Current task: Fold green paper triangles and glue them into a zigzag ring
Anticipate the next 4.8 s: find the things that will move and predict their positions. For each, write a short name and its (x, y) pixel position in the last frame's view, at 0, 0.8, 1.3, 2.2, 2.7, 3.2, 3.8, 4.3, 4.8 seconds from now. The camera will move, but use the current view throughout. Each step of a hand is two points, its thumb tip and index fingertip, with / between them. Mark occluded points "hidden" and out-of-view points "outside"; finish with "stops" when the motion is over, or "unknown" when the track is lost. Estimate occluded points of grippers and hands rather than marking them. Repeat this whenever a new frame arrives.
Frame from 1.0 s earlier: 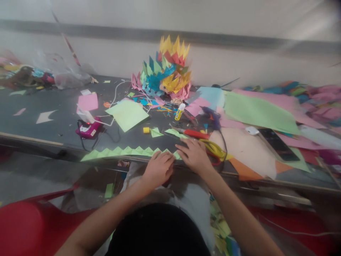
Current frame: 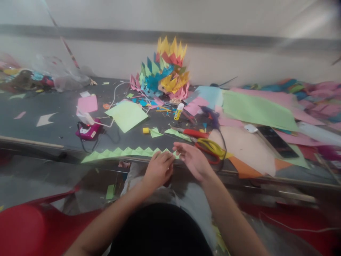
green zigzag paper strip: (133, 152) (134, 152) (134, 152) (141, 147) (135, 148) stops
yellow glue stick: (178, 112) (178, 112) (178, 112) (178, 112) (178, 112) (179, 111) (191, 129) (185, 147) (185, 147)
right hand: (182, 144)/(173, 144) (184, 153)/(181, 153) (184, 155)/(187, 158) (189, 151)/(188, 156) (190, 147)/(192, 144) (184, 121)/(174, 112) (191, 132)/(187, 126) (181, 152)/(184, 153) (181, 151)/(185, 154)

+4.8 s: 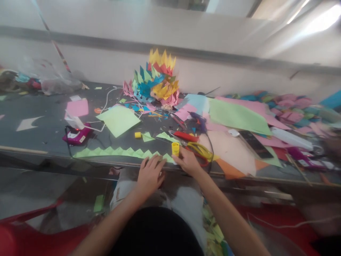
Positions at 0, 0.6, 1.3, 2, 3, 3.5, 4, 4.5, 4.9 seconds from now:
yellow glue stick: (175, 150) (175, 150) (188, 148) (176, 150) (175, 149) (191, 144) (187, 129) (172, 117) (174, 118)
left hand: (163, 170)/(167, 160) (163, 170)/(166, 160) (161, 169)/(165, 167) (163, 156)/(164, 155) (163, 156)/(163, 156) (165, 157)/(164, 153) (163, 155)/(163, 158) (160, 162)/(159, 163) (159, 160)/(158, 162)
right hand: (172, 154)/(176, 156) (170, 154)/(173, 154) (186, 146)/(186, 147) (170, 155)/(174, 154) (169, 154)/(172, 153) (189, 144)/(189, 145) (191, 127)/(191, 128) (169, 120)/(172, 117) (169, 123)/(174, 118)

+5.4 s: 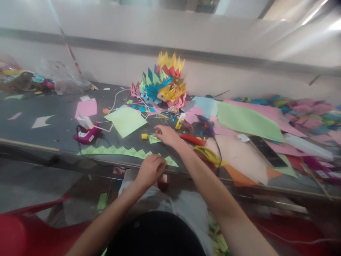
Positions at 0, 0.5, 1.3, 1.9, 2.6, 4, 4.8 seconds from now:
folded green paper triangle: (155, 139) (165, 143) (182, 162) (185, 167) (180, 164) stops
left hand: (165, 162)/(166, 164) (164, 151)/(162, 144) (177, 164)/(179, 159) (173, 163)/(172, 163) (173, 164)/(171, 165) (174, 172)/(173, 166) (172, 177)/(175, 164)
right hand: (154, 136)/(153, 133) (166, 147)/(170, 149) (185, 166)/(184, 166) (188, 166)/(190, 169) (182, 162)/(182, 166) (178, 162)/(177, 164) (178, 176)/(172, 165)

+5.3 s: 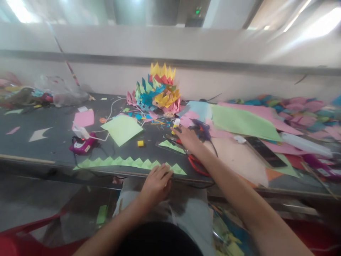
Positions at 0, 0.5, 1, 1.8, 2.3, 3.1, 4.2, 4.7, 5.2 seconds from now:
yellow glue stick: (175, 127) (185, 135) (188, 164) (189, 162) (194, 163) (195, 163) (186, 161) (187, 162) (200, 129)
left hand: (168, 179)/(173, 172) (167, 180)/(173, 171) (174, 183)/(177, 171) (173, 182)/(176, 173) (177, 169)/(179, 166) (177, 173)/(178, 170) (176, 174)/(176, 175) (176, 175)/(177, 174) (175, 173)/(178, 173)
right hand: (181, 135)/(172, 128) (181, 138)/(183, 135) (183, 163)/(189, 166) (182, 164)/(186, 165) (190, 163)/(194, 164) (190, 159)/(191, 161) (179, 163)/(184, 163) (179, 164)/(185, 165) (196, 137)/(197, 124)

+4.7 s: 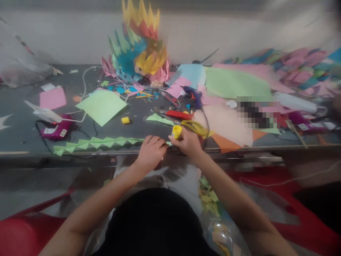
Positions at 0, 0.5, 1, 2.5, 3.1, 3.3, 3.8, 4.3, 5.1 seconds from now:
yellow glue stick: (176, 133) (191, 95) (163, 95) stops
folded green paper triangle: (155, 118) (155, 118) (155, 118) (154, 116) (176, 143) (173, 142) stops
left hand: (166, 147)/(167, 147) (165, 146)/(168, 145) (163, 145)/(166, 143) (164, 144)/(166, 143) (162, 136)/(163, 132) (164, 138)/(164, 135) (165, 139)/(166, 140) (165, 140)/(167, 139) (165, 140)/(167, 132)
right hand: (168, 136)/(175, 137) (186, 106)/(188, 89) (158, 106)/(158, 95) (159, 116)/(156, 114) (182, 146)/(177, 144) (180, 145)/(174, 143) (178, 145)/(172, 142) (176, 144)/(171, 143) (171, 150)/(167, 143)

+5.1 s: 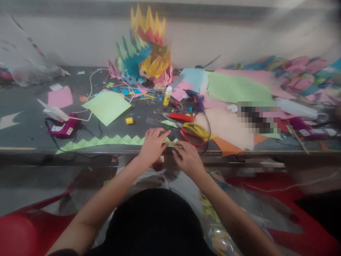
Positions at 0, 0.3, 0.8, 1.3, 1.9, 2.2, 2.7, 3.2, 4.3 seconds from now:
left hand: (168, 141)/(170, 133) (171, 151)/(171, 148) stops
right hand: (174, 151)/(170, 144) (175, 150)/(172, 145) (174, 140)/(172, 143) (182, 132)/(178, 134) (199, 137)/(197, 138) (210, 137)/(207, 143) (217, 141)/(222, 146) (213, 140)/(211, 142) (203, 142)/(206, 134)

